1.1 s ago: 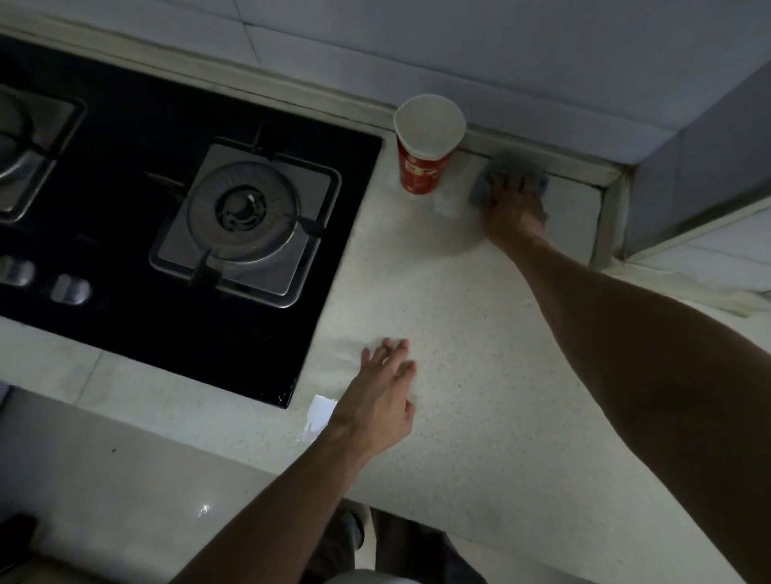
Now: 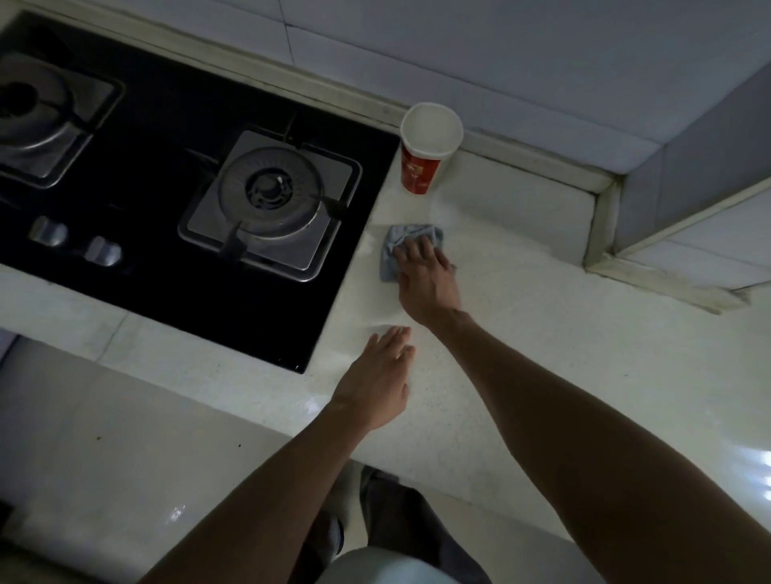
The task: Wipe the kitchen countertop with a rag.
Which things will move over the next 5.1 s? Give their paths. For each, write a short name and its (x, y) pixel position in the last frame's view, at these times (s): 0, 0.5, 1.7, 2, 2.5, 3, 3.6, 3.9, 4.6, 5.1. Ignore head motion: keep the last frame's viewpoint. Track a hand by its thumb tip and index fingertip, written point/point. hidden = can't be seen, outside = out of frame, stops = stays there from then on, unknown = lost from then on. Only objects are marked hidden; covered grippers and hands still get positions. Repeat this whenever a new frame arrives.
blue-gray rag: (411, 249) (348, 327) (446, 431) (359, 354) (576, 447) outside (609, 355) (568, 364) (762, 480) (509, 436)
left hand: (406, 372)/(413, 335) (273, 451)/(278, 433) (358, 503)/(379, 461) (352, 507)/(363, 460) (452, 493)/(461, 483) (581, 514)/(596, 480) (577, 513)/(593, 474) (580, 510)/(600, 475) (573, 521)/(595, 482) (425, 496)/(440, 466)
right hand: (405, 271)/(397, 243) (339, 359)/(337, 337) (417, 456)/(432, 417) (334, 377)/(341, 346) (550, 462)/(566, 431) outside (588, 378)/(591, 343) (576, 393)/(551, 363) (726, 487)/(744, 464) (511, 485)/(493, 441)

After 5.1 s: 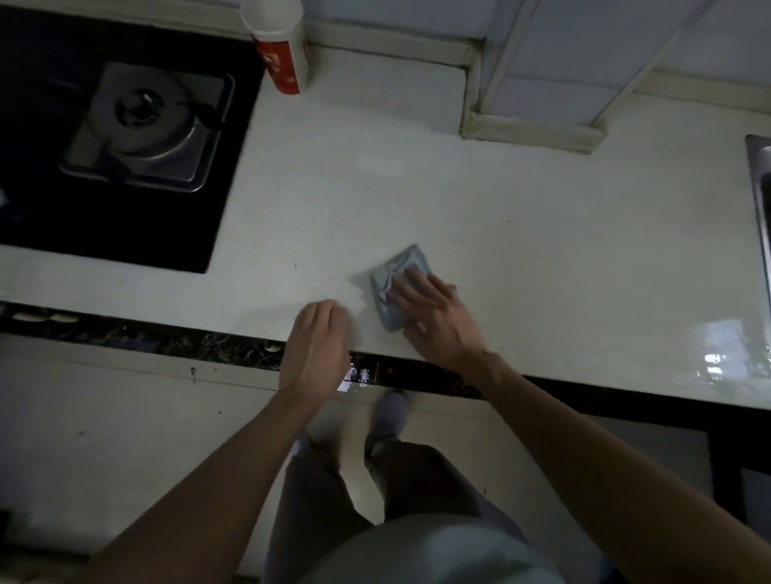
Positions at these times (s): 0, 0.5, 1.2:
blue-gray rag: (401, 285) (541, 276) (340, 230)
left hand: (331, 349)/(342, 322) (389, 344)/(396, 315) (387, 365)/(386, 331)
right hand: (406, 324)/(392, 297) (522, 298)/(525, 278) (347, 268)/(334, 245)

